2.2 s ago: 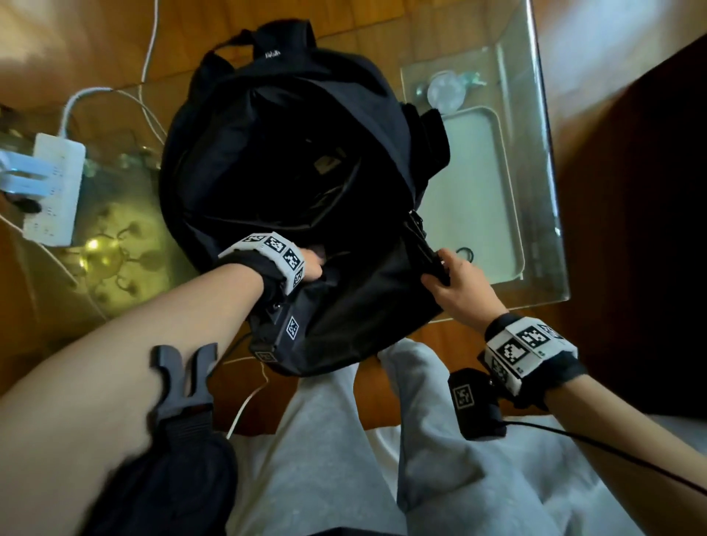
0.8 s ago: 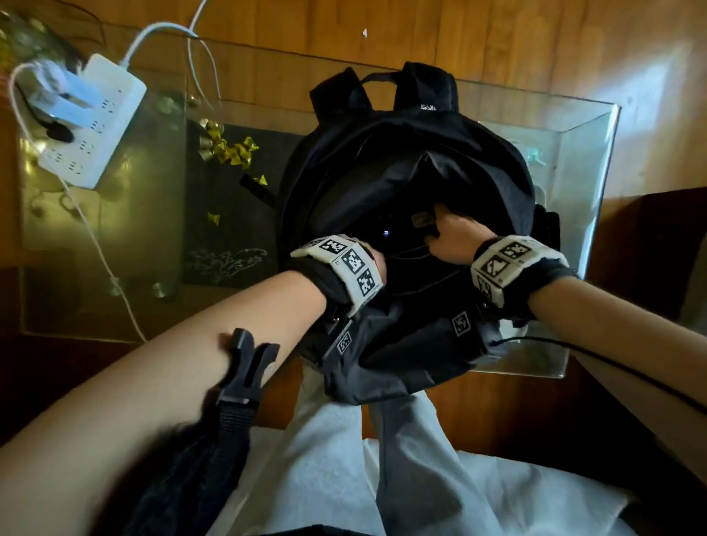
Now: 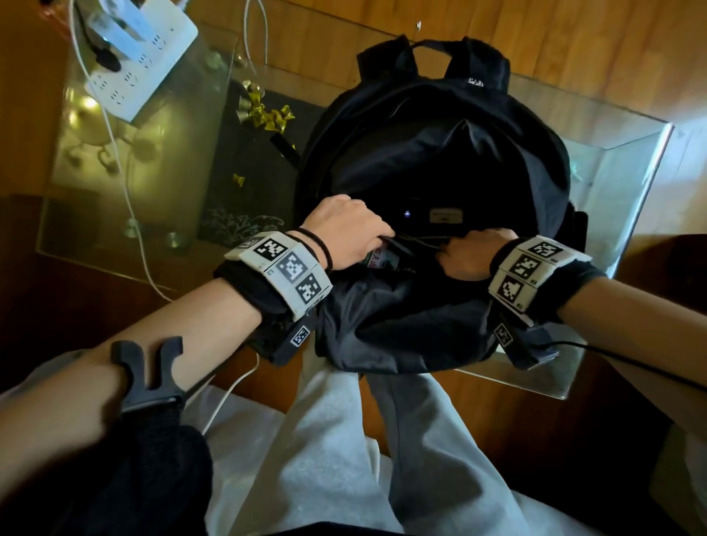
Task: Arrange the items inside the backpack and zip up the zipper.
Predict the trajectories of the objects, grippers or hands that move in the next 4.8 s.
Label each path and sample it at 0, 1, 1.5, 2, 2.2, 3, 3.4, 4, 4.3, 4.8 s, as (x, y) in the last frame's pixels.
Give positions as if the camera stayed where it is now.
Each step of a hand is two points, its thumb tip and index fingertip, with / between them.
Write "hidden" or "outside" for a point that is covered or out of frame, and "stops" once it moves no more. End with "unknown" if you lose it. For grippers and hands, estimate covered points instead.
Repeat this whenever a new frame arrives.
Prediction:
black backpack: (431, 216) (437, 263) (439, 258) (442, 266) (439, 265) (428, 278) (424, 282) (415, 266) (418, 286) (406, 334)
left hand: (386, 232)/(400, 222) (387, 289)/(399, 258) (431, 285)/(438, 270) (437, 265)/(446, 255) (437, 278)/(442, 267) (319, 271)/(324, 248) (320, 317)/(322, 300) (323, 351)/(297, 335) (323, 346)/(325, 336) (295, 369)/(304, 348)
right hand: (436, 257)/(446, 258) (469, 313)/(458, 275) (475, 330)/(480, 288) (492, 329)/(513, 312) (483, 329)/(505, 321) (539, 309)/(527, 293) (492, 364)/(508, 344) (499, 217)/(571, 175) (522, 237)/(512, 213) (481, 301)/(521, 260)

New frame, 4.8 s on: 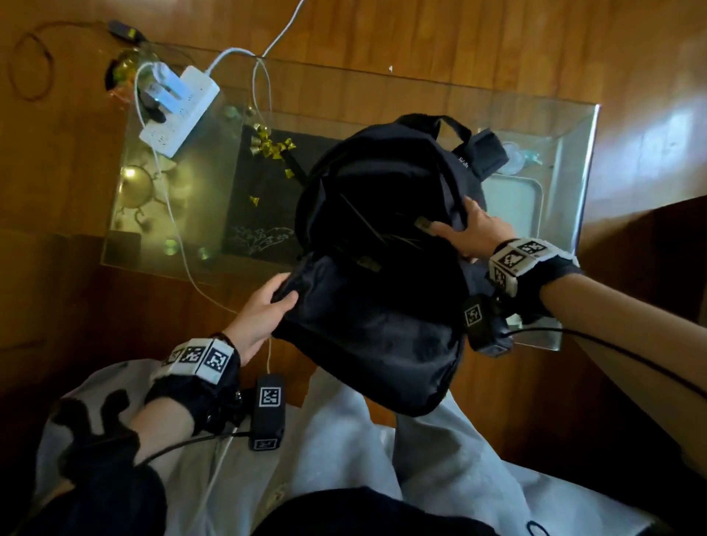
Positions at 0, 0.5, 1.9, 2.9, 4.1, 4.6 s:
black backpack: (381, 260) (375, 277) (384, 254) (420, 326) (491, 294) (450, 287)
left hand: (299, 289)/(306, 275) (296, 303)/(294, 299) (295, 244)/(288, 237) (308, 176)/(310, 200) (360, 18)/(367, 49) (398, 206)/(342, 126)
right hand: (435, 228)/(465, 201) (443, 286)/(450, 266) (470, 204)/(475, 197) (645, 225)/(670, 164) outside (524, 216)/(539, 200)

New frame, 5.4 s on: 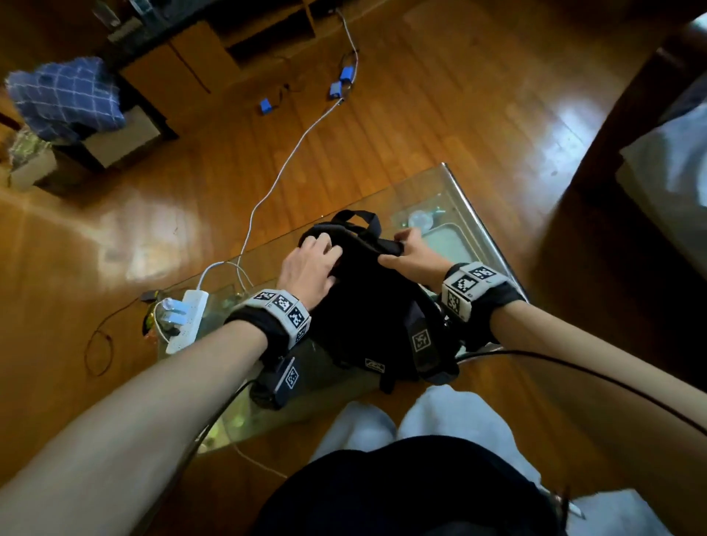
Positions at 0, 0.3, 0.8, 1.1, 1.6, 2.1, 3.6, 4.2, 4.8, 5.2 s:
black backpack: (370, 298) (368, 301) (346, 301) (332, 292) (333, 271) (339, 254) (298, 265) (307, 260) stops
left hand: (335, 276)/(336, 251) (357, 288)/(384, 243) (324, 268)/(350, 247) (288, 241)/(306, 236) (299, 224)/(321, 203) (302, 222)/(331, 203) (265, 334)/(278, 325) (296, 310)/(300, 318) (277, 311)/(277, 315) (301, 306)/(302, 294)
right hand: (378, 257)/(396, 239) (388, 272)/(402, 262) (456, 343)/(452, 335) (405, 368)/(396, 354) (394, 334)/(392, 323) (388, 284)/(395, 288) (301, 254)/(300, 238) (303, 235)/(306, 222) (318, 222)/(312, 210) (321, 227)/(314, 217)

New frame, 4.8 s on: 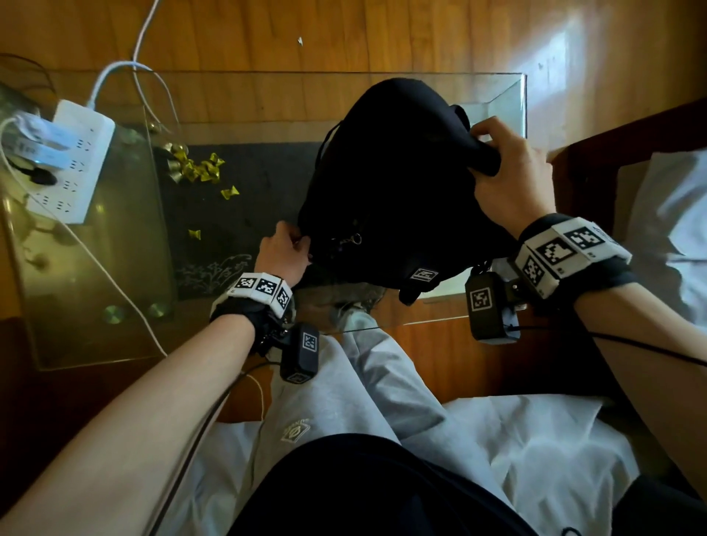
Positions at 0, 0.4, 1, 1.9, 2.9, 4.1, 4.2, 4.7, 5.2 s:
black backpack: (398, 188) (399, 190) (403, 195) (405, 205) (464, 242) (467, 276) (474, 288) (490, 323) (521, 305)
left hand: (303, 240)/(295, 240) (345, 246)/(342, 223) (338, 245)/(332, 243) (331, 243)/(332, 262) (358, 235)/(350, 258) (355, 259)/(336, 277) (355, 258)/(331, 266) (430, 268)/(406, 289) (470, 283)/(434, 299)
right hand: (479, 170)/(468, 139) (473, 177)/(461, 149) (481, 187)/(472, 160) (472, 198)/(468, 170) (527, 258)/(540, 241) (451, 323)/(452, 318) (483, 326)/(482, 323) (519, 297)/(501, 290) (505, 284)/(448, 295)

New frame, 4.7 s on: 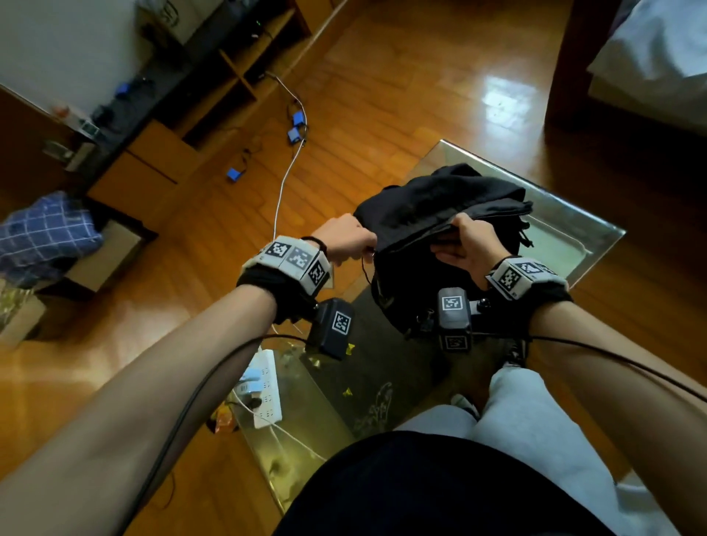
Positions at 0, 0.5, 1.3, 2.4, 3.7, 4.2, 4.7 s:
black backpack: (442, 243) (433, 221) (444, 235) (444, 222) (422, 220) (411, 230) (409, 238)
left hand: (372, 245)/(370, 261) (400, 235)/(395, 256) (421, 267)/(412, 248) (406, 241)/(402, 256) (396, 252)/(397, 245) (379, 260)/(385, 258) (360, 264)/(366, 257)
right hand: (450, 220)/(435, 227) (417, 221)/(401, 250) (416, 252)/(416, 259) (417, 246)/(424, 250) (410, 243)/(412, 243) (419, 240)/(422, 239) (463, 218)/(460, 219)

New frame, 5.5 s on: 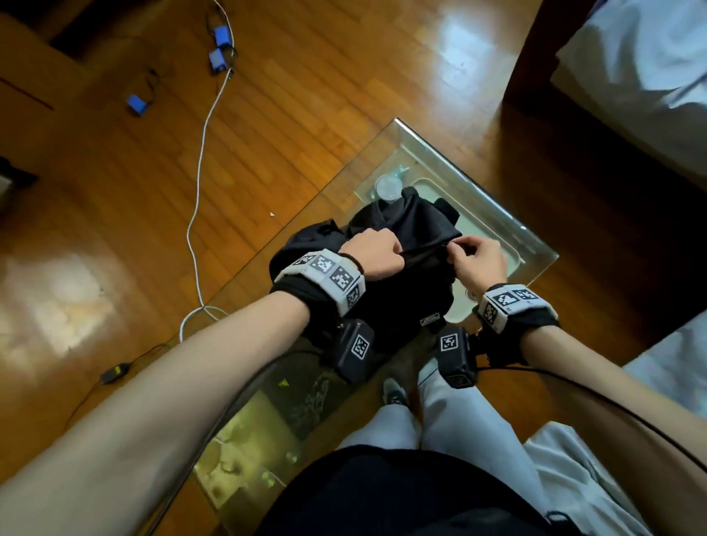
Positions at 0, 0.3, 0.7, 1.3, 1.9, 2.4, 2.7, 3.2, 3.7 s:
black backpack: (376, 271) (378, 266) (375, 249) (373, 261) (361, 250) (348, 281) (318, 280) (323, 272) (339, 262)
left hand: (391, 261)/(399, 270) (364, 239)/(367, 248) (441, 240)/(441, 229) (416, 230)/(420, 233) (374, 263)/(372, 242) (311, 310)/(309, 283) (259, 276)/(266, 272) (306, 305)/(301, 302) (320, 321)/(322, 314)
right hand: (449, 244)/(442, 245) (456, 243)/(450, 248) (453, 241)/(448, 243) (447, 264)/(445, 272) (406, 211)/(399, 204) (377, 278)/(372, 265) (352, 224)/(347, 217) (381, 229)/(356, 213) (403, 269)/(392, 248)

